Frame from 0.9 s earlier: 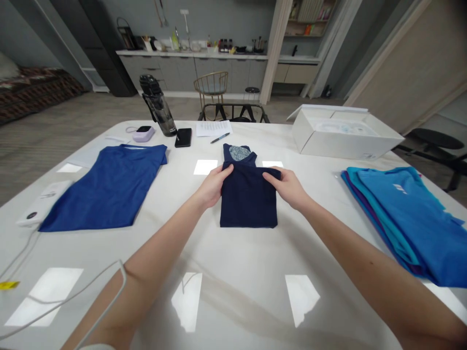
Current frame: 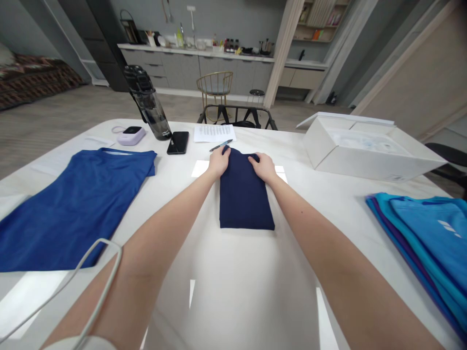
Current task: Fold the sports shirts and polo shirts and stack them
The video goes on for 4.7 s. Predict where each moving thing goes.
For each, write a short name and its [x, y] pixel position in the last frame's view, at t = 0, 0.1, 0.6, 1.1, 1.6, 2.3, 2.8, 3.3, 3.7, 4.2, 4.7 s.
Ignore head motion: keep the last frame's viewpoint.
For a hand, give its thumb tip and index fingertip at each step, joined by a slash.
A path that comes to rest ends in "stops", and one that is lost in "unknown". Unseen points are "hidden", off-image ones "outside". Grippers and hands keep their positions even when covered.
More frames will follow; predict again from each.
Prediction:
navy sports shirt: [244, 192] [244, 192] [244, 198] [250, 200] [251, 219] [255, 239] [251, 237] [253, 242] [253, 245] [255, 252] [262, 324]
left hand: [230, 149]/[229, 146] [228, 152]/[226, 143] [241, 174]/[238, 164] [246, 182]/[243, 174] [248, 233]/[245, 211] [223, 242]/[224, 220] [222, 241]/[216, 227] [223, 248]/[220, 242] [225, 249]/[218, 254] [224, 245]/[216, 262] [219, 347]/outside
right hand: [250, 157]/[251, 157] [251, 156]/[254, 149] [243, 169]/[242, 161] [249, 199]/[251, 183] [254, 230]/[257, 208] [269, 254]/[272, 229] [267, 248]/[269, 249] [267, 249]/[268, 242] [266, 250]/[266, 245] [268, 251]/[275, 270] outside

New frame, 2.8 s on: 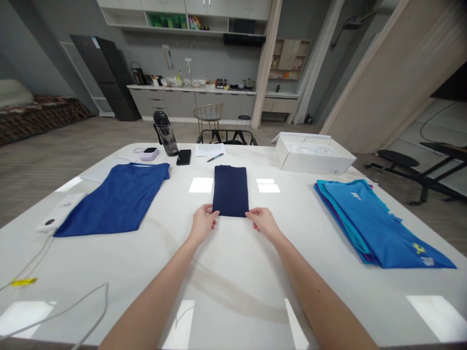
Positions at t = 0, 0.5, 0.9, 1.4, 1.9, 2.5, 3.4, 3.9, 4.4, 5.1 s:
navy sports shirt: [231, 192] [231, 192] [231, 192] [232, 195] [236, 225] [237, 226] [323, 244] [412, 223] [366, 216] [353, 193]
left hand: [218, 211]/[214, 205] [219, 214]/[217, 213] [220, 212]/[216, 218] [219, 211]/[215, 223] [218, 255]/[206, 263] [228, 199]/[221, 198] [326, 206]/[322, 198] [381, 189]/[376, 186] [333, 198]/[326, 188] [207, 190]/[208, 184]
right hand: [246, 213]/[248, 215] [245, 212]/[247, 211] [245, 213]/[246, 214] [246, 214]/[251, 225] [254, 259]/[267, 265] [246, 201]/[254, 205] [371, 236]/[362, 220] [433, 196]/[422, 191] [375, 203]/[385, 194] [238, 203]/[235, 202]

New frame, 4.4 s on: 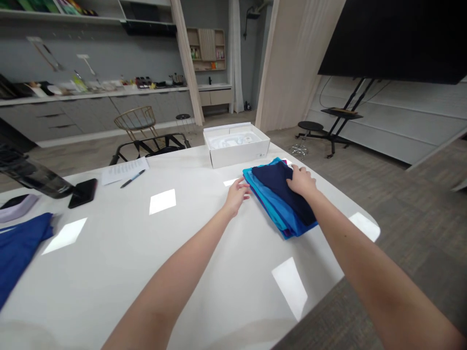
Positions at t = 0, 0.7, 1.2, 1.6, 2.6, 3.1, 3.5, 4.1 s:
royal blue polo shirt with striped trim: [18, 253] [18, 253] outside outside outside outside outside outside
left hand: [250, 189]/[246, 178] [111, 232]/[112, 223] outside outside [116, 263]/[125, 262] [149, 250]/[156, 245] [157, 226]/[149, 214] [170, 205]/[171, 203]
right hand: [286, 178]/[291, 167] [155, 232]/[154, 231] [128, 250]/[130, 248] [129, 251]/[131, 247] [141, 235]/[149, 233] [186, 251]/[178, 243] [184, 298]/[184, 297] [160, 342]/[172, 340]

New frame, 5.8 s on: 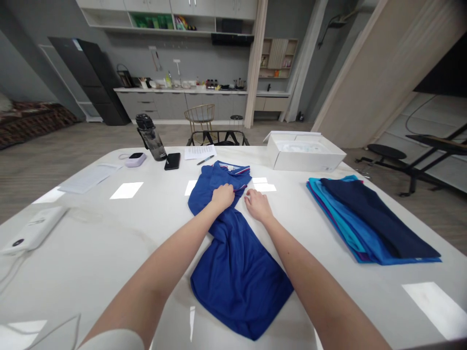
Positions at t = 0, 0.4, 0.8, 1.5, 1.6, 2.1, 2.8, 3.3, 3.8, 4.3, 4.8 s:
royal blue polo shirt with striped trim: [233, 241] [231, 238] [228, 232] [217, 224] [217, 225] [233, 227] [233, 231] [232, 229] [233, 225] [235, 227] [230, 223]
left hand: [235, 193]/[233, 192] [183, 171]/[182, 171] [153, 190]/[149, 181] [187, 185]/[188, 181] [187, 185]/[188, 181] [187, 185]/[188, 181] [196, 188]/[192, 180] [212, 178]/[211, 176] [215, 170]/[213, 167] [222, 180]/[217, 177] [233, 228]/[236, 218]
right hand: [247, 196]/[247, 195] [246, 197]/[247, 195] [246, 197]/[247, 195] [194, 180]/[203, 182] [199, 179]/[203, 180] [290, 181]/[292, 183] [269, 183]/[270, 173] [238, 177]/[243, 171] unknown

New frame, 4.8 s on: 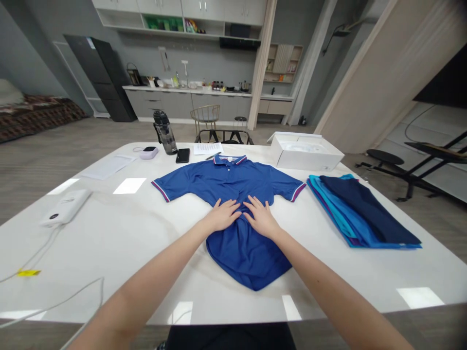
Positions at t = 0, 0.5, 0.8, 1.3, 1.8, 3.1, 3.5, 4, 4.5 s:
royal blue polo shirt with striped trim: [237, 209] [237, 212] [241, 211] [237, 217] [234, 227] [236, 230] [233, 232] [232, 222] [233, 218]
left hand: [240, 212]/[242, 205] [231, 227]/[240, 216] [229, 252]/[241, 252] [233, 282]/[249, 278] [174, 300]/[172, 309] [216, 216]/[209, 203] [216, 187]/[209, 178] [202, 171]/[196, 168] [223, 169]/[219, 165]
right hand: [245, 212]/[243, 202] [250, 242]/[251, 242] [241, 253]/[239, 257] [262, 273]/[253, 269] [291, 284]/[295, 289] [264, 220]/[268, 208] [251, 190]/[255, 184] [256, 172]/[263, 169] [238, 169]/[243, 165]

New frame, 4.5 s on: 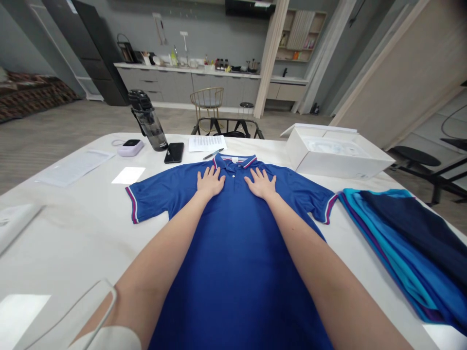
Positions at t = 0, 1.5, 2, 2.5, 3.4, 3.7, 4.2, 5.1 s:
royal blue polo shirt with striped trim: [236, 243] [238, 236] [237, 235] [237, 237] [241, 245] [240, 247] [248, 247] [245, 245]
left hand: [225, 176]/[220, 168] [232, 171]/[230, 163] [231, 168]/[230, 161] [231, 168]/[230, 160] [243, 187]/[237, 176] [244, 187]/[237, 176] unknown

